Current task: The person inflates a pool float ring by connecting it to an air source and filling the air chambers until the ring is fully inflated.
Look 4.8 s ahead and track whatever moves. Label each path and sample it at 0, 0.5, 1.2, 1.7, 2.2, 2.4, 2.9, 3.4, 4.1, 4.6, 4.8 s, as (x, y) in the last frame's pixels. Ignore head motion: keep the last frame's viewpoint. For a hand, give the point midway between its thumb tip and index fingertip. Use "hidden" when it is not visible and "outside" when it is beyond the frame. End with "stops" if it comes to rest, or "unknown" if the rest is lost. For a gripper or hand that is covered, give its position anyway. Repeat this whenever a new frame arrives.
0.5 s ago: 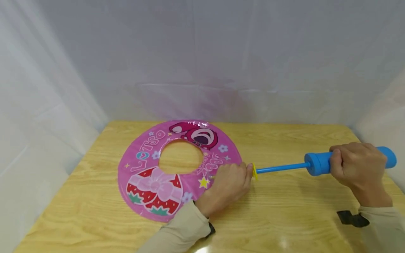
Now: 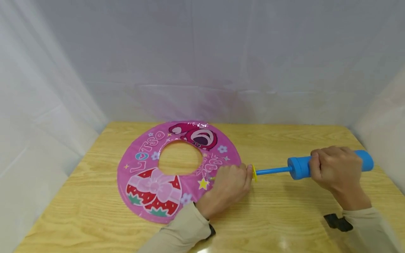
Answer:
blue and yellow hand air pump: (310, 167) (300, 170) (285, 172) (298, 167) (314, 164) (319, 163) (321, 163) (315, 166) (296, 169) (282, 173) (282, 172)
right hand: (311, 161) (294, 163) (276, 164) (296, 161) (320, 157) (326, 155) (329, 156) (317, 160) (291, 163) (276, 167) (276, 166)

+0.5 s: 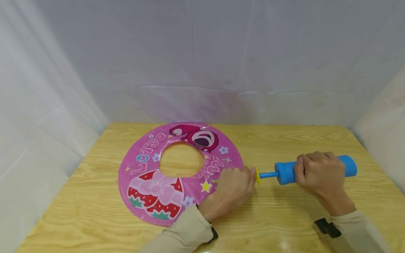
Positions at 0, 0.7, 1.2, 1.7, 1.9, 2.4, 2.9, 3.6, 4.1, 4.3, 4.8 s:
blue and yellow hand air pump: (302, 171) (287, 174) (301, 169) (316, 166) (321, 165) (323, 165) (317, 168) (298, 171) (284, 174) (285, 174) (301, 166)
right hand: (297, 165) (278, 166) (298, 163) (322, 158) (328, 157) (331, 157) (319, 161) (294, 164) (278, 169) (278, 168) (300, 158)

